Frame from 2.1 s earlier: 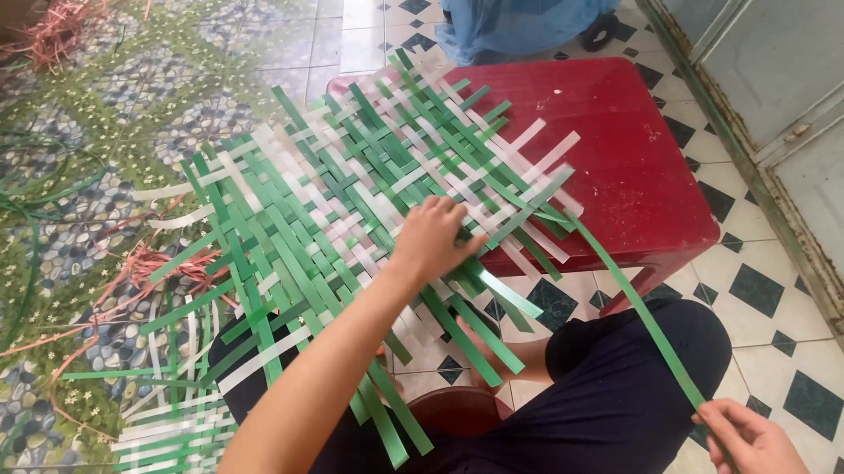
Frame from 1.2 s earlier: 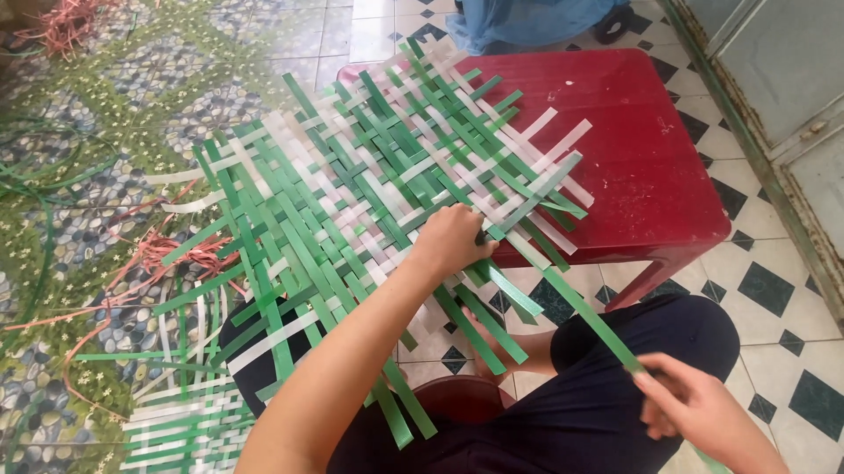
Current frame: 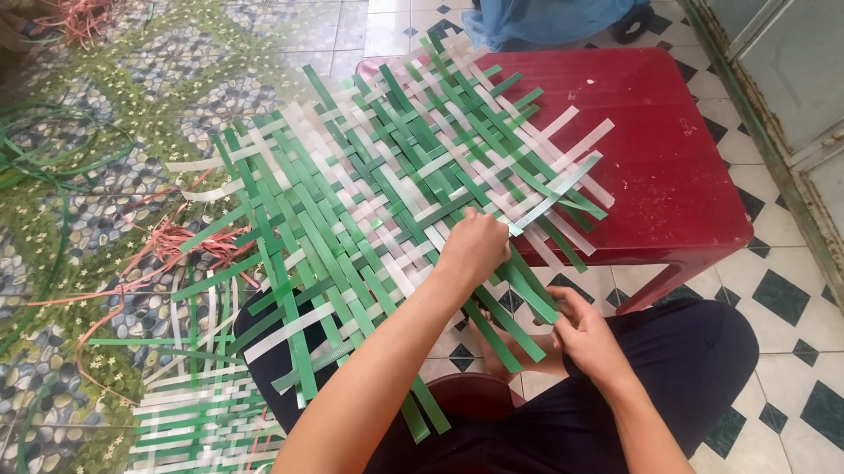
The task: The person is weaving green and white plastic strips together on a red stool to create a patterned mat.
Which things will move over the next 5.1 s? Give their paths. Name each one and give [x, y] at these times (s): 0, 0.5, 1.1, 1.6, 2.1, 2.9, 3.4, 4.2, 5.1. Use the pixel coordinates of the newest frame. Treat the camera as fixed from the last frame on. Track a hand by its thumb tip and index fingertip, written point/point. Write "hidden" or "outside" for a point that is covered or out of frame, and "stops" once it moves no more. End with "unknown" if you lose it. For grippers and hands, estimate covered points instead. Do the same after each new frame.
long green plastic strip: [543, 296] [541, 294] [538, 295] [538, 291] [542, 298] [532, 275] [547, 283] [561, 313] [548, 298]
left hand: [497, 248]/[485, 249] [499, 244]/[488, 245] [493, 243]/[487, 246] [501, 257]/[487, 246] [500, 257]/[483, 245] [506, 260]/[486, 235] stops
right hand: [557, 315]/[542, 293] [550, 313]/[534, 290] [546, 316]/[530, 291] [541, 296]/[528, 277] [548, 295]/[533, 290] [541, 284]/[544, 294] [567, 298]/[578, 330] [597, 356]/[602, 388] [564, 312]/[573, 344]

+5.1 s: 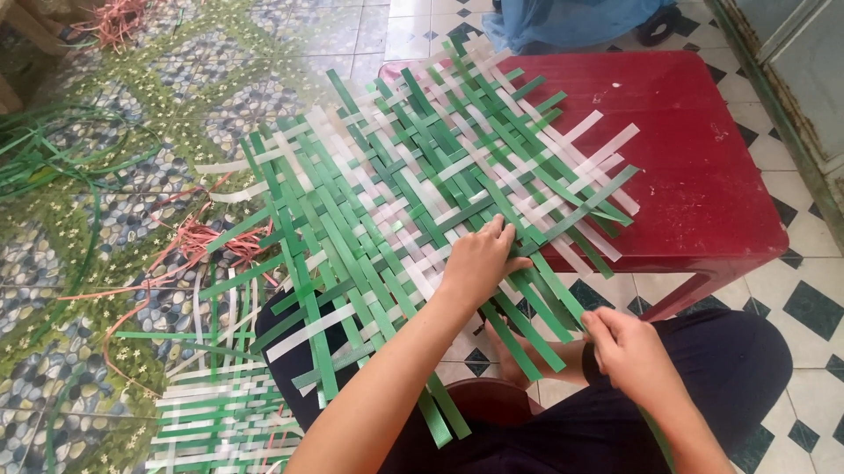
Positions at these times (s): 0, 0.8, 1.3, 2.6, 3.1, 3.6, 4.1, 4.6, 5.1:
long green plastic strip: [570, 303] [564, 278] [551, 295] [577, 329] [594, 334] [600, 332] [569, 307] [605, 285] [581, 283]
left hand: [530, 265]/[502, 242] [527, 263]/[509, 229] [530, 265]/[520, 240] [525, 263]/[501, 246] [530, 264]/[495, 253] [531, 263]/[497, 242] [531, 266]/[503, 236] [501, 231]/[504, 219] [507, 242]/[499, 226]
right hand: [586, 317]/[596, 350] [575, 287]/[577, 311] [559, 315]/[574, 326] [600, 380]/[604, 408] [634, 409]/[624, 434] [636, 397]/[630, 428] [579, 323]/[567, 334] [640, 310]/[645, 351] [602, 301]/[614, 333]

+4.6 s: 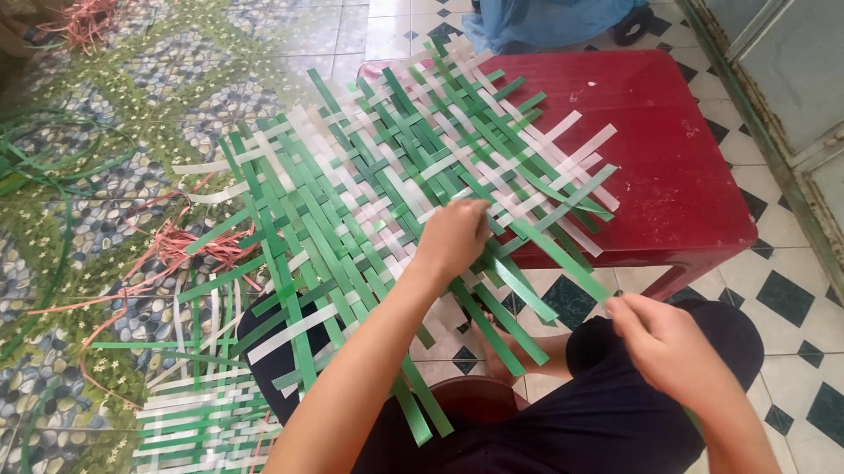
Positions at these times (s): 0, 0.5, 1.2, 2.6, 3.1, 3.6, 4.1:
long green plastic strip: [584, 278] [562, 277] [561, 281] [533, 280] [540, 280] [557, 262] [560, 282]
left hand: [483, 228]/[486, 216] [489, 239]/[480, 224] [495, 229]/[479, 234] [496, 233]/[481, 229] [499, 237]/[480, 235] stops
right hand: [618, 301]/[623, 341] [581, 294]/[593, 325] [581, 297]/[603, 331] [539, 291]/[533, 297] [552, 292]/[548, 315] [573, 269]/[567, 289] [583, 300]/[577, 326]

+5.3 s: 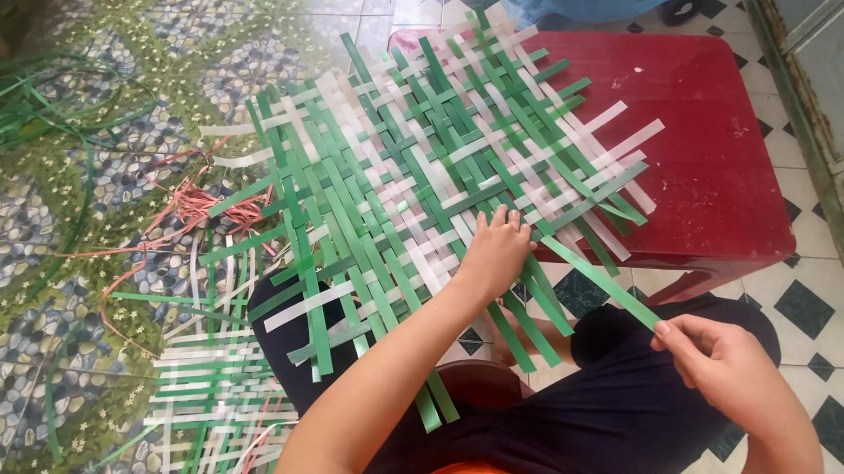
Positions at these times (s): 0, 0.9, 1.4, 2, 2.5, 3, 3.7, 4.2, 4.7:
long green plastic strip: [611, 287] [606, 305] [605, 279] [596, 296] [581, 296] [541, 284] [539, 279] [541, 271] [536, 278]
left hand: [532, 246]/[519, 232] [527, 250]/[508, 220] [531, 254]/[508, 219] [521, 242]/[505, 231] [487, 235]/[495, 243] [488, 211]/[491, 186] [482, 210]/[478, 206] [488, 214]/[477, 188] [492, 218]/[476, 194]
right hand: [662, 327]/[656, 362] [658, 340]/[660, 377] [655, 323]/[649, 356] [638, 330]/[639, 368] [612, 324]/[611, 357] [555, 304]/[553, 327] [549, 290]/[546, 310] [553, 282]/[550, 292] [546, 287]/[539, 296]

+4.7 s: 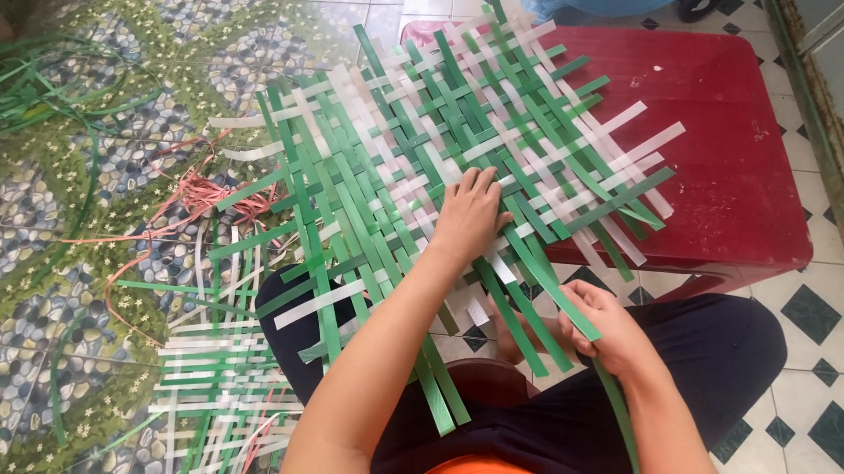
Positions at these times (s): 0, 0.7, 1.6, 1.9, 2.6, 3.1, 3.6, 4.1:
green and white woven mat: [438, 171] [440, 171] [437, 171] [437, 170] [436, 170] [444, 169] [485, 146] [492, 126]
long green plastic strip: [554, 279] [544, 261] [569, 285] [550, 270] [567, 280] [561, 276] [589, 270] [579, 242]
left hand: [509, 218]/[494, 193] [510, 219]/[501, 181] [512, 218]/[493, 174] [512, 216]/[493, 175] [517, 213]/[491, 176] [523, 214]/[502, 172] [556, 202]/[537, 157] [519, 172]/[486, 127]
right hand: [564, 289]/[556, 298] [552, 271]/[554, 281] [586, 305]/[584, 343] [558, 284]/[554, 314] [581, 295]/[574, 326] [568, 288]/[568, 324] [591, 286]/[586, 318] [585, 262]/[589, 292]

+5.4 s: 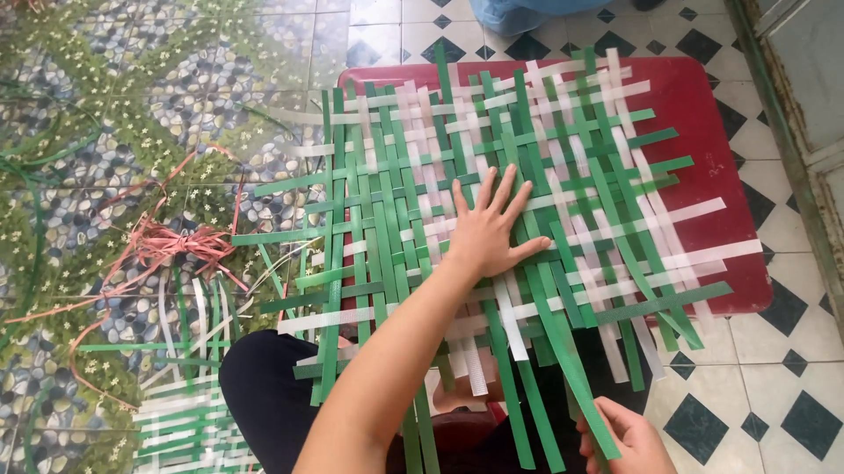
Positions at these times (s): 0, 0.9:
right hand: [582, 411]/[571, 427] [589, 411]/[580, 447]

